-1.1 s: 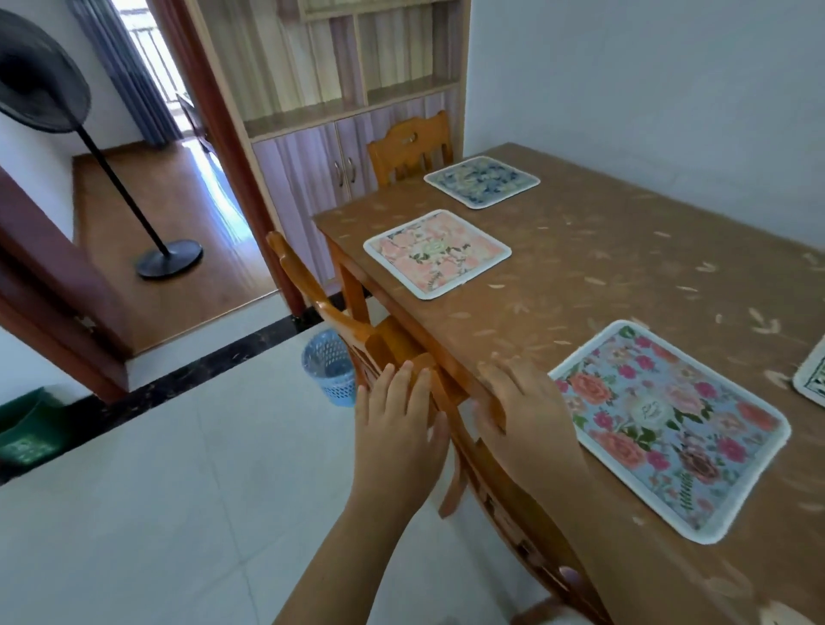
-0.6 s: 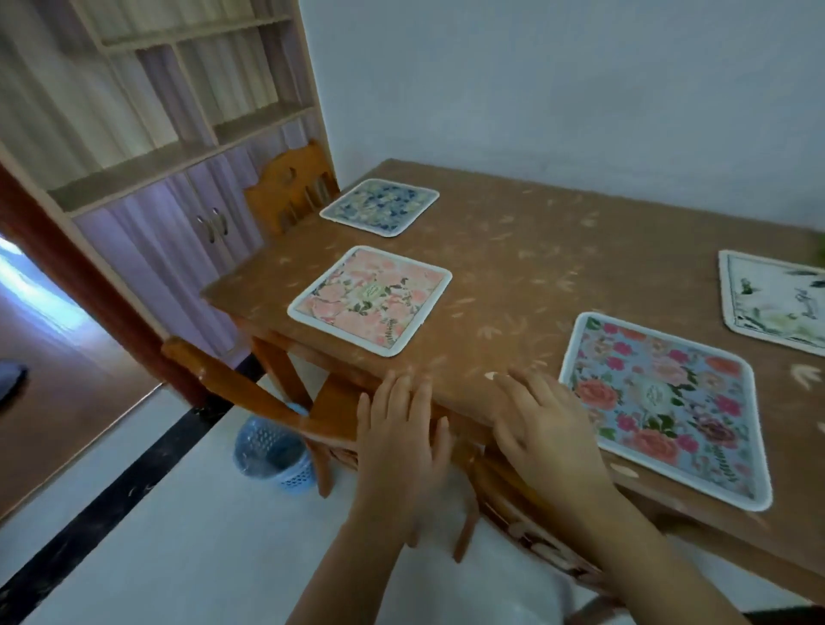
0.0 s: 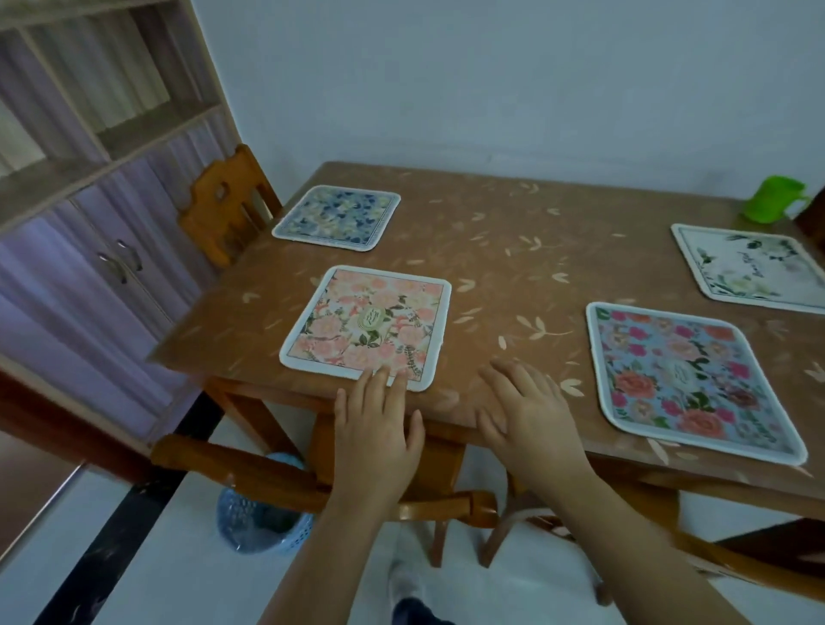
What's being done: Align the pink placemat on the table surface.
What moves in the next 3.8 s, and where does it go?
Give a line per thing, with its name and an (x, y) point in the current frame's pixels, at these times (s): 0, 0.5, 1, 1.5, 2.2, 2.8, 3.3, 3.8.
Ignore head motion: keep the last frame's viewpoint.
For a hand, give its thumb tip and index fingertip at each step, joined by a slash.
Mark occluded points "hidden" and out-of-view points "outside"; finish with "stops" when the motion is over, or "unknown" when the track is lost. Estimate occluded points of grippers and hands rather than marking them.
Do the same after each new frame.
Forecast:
pink floral placemat: (371, 323) (371, 323) (375, 325) (375, 324) (391, 325) (407, 330) stops
left hand: (413, 413)/(398, 376) (357, 345)/(354, 316) (352, 393)/(353, 365) (340, 380)/(346, 369) (365, 378)/(365, 373) (378, 389)/(382, 379) (376, 393)/(378, 371) (377, 390)/(379, 370)
right hand: (480, 406)/(481, 368) (400, 346)/(408, 322) (381, 394)/(392, 367) (382, 386)/(391, 368) (427, 389)/(428, 383) (443, 399)/(442, 395) (436, 399)/(442, 389) (439, 398)/(439, 395)

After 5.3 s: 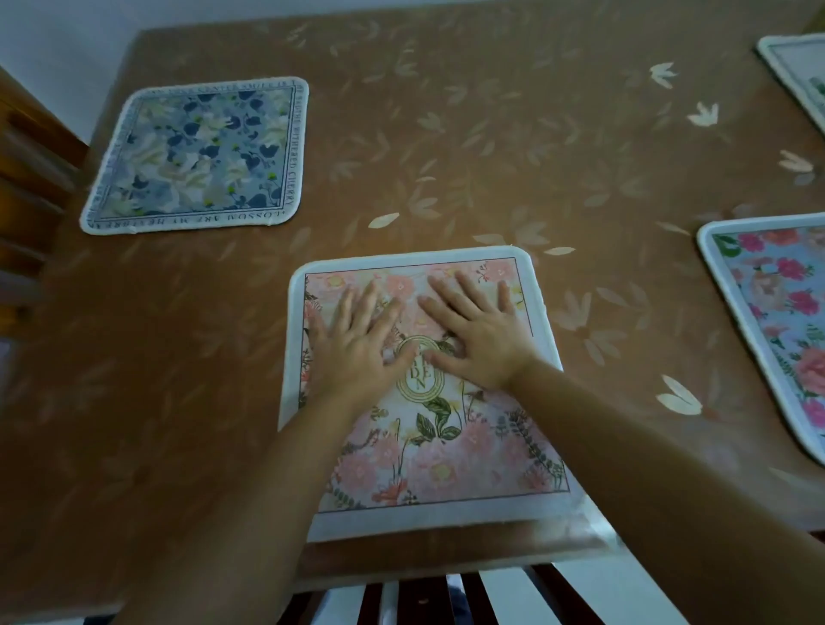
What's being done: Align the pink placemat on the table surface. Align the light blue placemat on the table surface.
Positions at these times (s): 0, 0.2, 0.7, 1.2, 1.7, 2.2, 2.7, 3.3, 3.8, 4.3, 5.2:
light blue placemat with pink roses: (784, 316) (784, 316) (784, 316) (784, 316) (784, 316) (788, 322) (766, 327) (763, 324) (744, 328) (744, 328) (731, 361)
left hand: (413, 338)/(395, 289) (401, 325)/(380, 282) (406, 478)/(393, 422) (542, 566)/(516, 486) outside outside outside outside outside outside (807, 319)/(773, 266)
right hand: (424, 348)/(423, 288) (441, 332)/(459, 280) (478, 492)/(490, 429) (689, 587)/(729, 489) outside outside outside outside outside outside (824, 308)/(821, 245)

